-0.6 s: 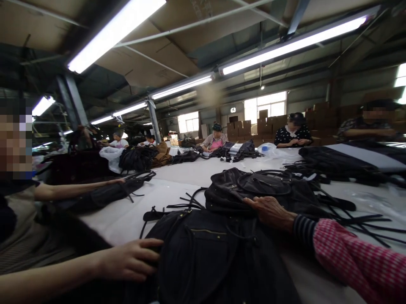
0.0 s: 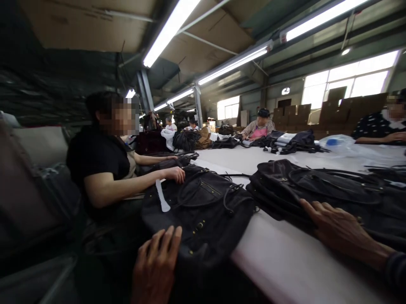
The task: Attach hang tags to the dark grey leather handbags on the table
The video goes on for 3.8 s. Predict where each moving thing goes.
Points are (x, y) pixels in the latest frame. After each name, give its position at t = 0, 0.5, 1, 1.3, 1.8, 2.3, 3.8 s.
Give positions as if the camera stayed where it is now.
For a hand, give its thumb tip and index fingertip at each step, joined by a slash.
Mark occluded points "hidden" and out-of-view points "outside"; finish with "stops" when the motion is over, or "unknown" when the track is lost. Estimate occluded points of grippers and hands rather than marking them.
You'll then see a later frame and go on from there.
stack of dark grey leather handbags: (330, 198) (330, 198) (330, 198) (330, 198) (330, 198) (374, 241) (344, 212)
dark grey leather handbag: (197, 211) (220, 151) stops
left hand: (164, 254)/(181, 234) (271, 247)/(279, 233) (263, 214)/(293, 203) (258, 210)/(296, 212) (274, 204)/(292, 204) (271, 236)/(287, 245) unknown
right hand: (322, 221)/(299, 204) (327, 222)/(297, 204) outside/(382, 267) outside/(387, 269) outside/(385, 268) outside/(391, 262) outside

